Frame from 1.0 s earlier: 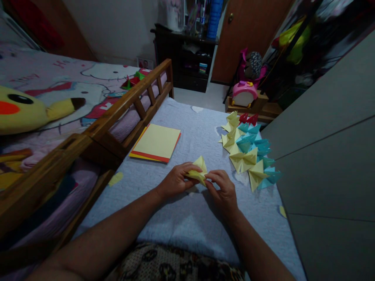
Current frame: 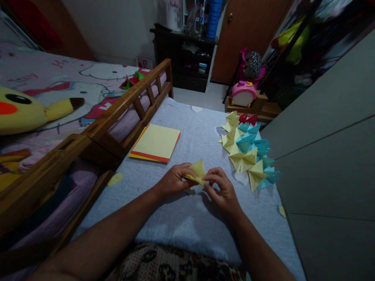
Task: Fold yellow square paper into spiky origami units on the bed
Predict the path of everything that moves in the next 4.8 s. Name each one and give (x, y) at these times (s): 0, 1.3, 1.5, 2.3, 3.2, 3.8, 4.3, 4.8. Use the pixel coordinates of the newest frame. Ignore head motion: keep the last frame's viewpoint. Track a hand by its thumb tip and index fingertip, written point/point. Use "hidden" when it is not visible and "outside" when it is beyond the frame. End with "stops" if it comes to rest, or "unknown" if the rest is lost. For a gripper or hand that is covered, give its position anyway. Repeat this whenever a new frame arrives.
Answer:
folded yellow origami paper: (197, 173) (202, 182) (203, 184) (201, 172) (200, 172) (200, 180) (199, 173) (193, 164)
left hand: (200, 183)/(199, 184) (201, 190)/(203, 191) (201, 194)/(202, 196) (202, 181)/(205, 182) (199, 180)/(203, 181) (199, 185)/(200, 188) (200, 182)/(199, 183) (198, 173)/(196, 172)
right hand: (206, 185)/(204, 181) (209, 174)/(212, 189) (208, 175)/(210, 187) (206, 170)/(204, 173) (202, 175)/(203, 176) (205, 172)/(207, 175) (213, 164)/(208, 169) (201, 177)/(200, 176)

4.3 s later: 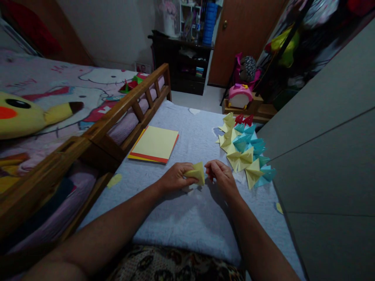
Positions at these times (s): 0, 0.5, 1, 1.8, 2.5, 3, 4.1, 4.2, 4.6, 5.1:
folded yellow origami paper: (197, 173) (192, 164) (190, 163) (190, 172) (190, 181) (190, 178) (194, 173) (193, 173) (193, 173) (194, 177)
left hand: (198, 181)/(197, 182) (197, 172)/(194, 172) (196, 169)/(194, 169) (197, 173)/(192, 173) (195, 167)/(191, 171) (191, 163)/(188, 168) (199, 173)/(195, 173) (198, 172)/(195, 173) (198, 170)/(193, 172) (197, 182)/(201, 174)
right hand: (211, 163)/(206, 168) (199, 176)/(198, 175) (200, 173)/(203, 169) (197, 177)/(197, 178) (196, 173)/(196, 179) (199, 173)/(200, 178) (196, 173)/(199, 180) (198, 172)/(198, 181) (200, 171)/(202, 179) (198, 174)/(196, 180)

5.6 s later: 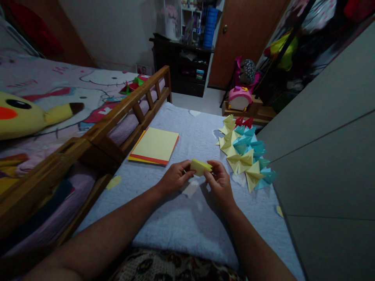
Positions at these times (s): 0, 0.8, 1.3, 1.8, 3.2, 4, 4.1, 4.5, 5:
left hand: (196, 172)/(197, 172) (191, 172)/(193, 163) (193, 174)/(193, 162) (191, 172)/(193, 164) (194, 171)/(193, 156) (194, 171)/(194, 163) (195, 171)/(195, 170) (193, 171)/(198, 169) (193, 171)/(199, 165)
right hand: (205, 172)/(208, 163) (208, 174)/(207, 166) (208, 174)/(206, 167) (207, 174)/(206, 169) (207, 171)/(209, 165) (207, 172)/(207, 167) (207, 172)/(207, 167) (207, 171)/(210, 170) (207, 172)/(210, 168)

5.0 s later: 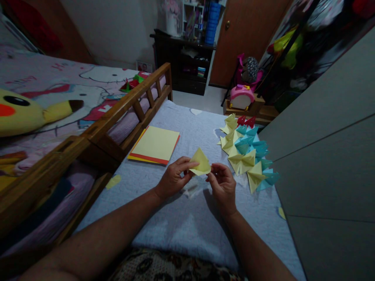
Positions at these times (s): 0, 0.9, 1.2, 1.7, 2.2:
folded yellow origami paper: (200, 164) (198, 169) (199, 168) (202, 169) (203, 176)
left hand: (194, 171)/(200, 165) (195, 174)/(202, 164) (194, 174)/(201, 167) (196, 176)/(199, 175) (197, 184)/(204, 185)
right hand: (208, 173)/(212, 168) (204, 180)/(198, 169) (206, 179)/(198, 172) (212, 174)/(214, 164) (204, 173)/(205, 174)

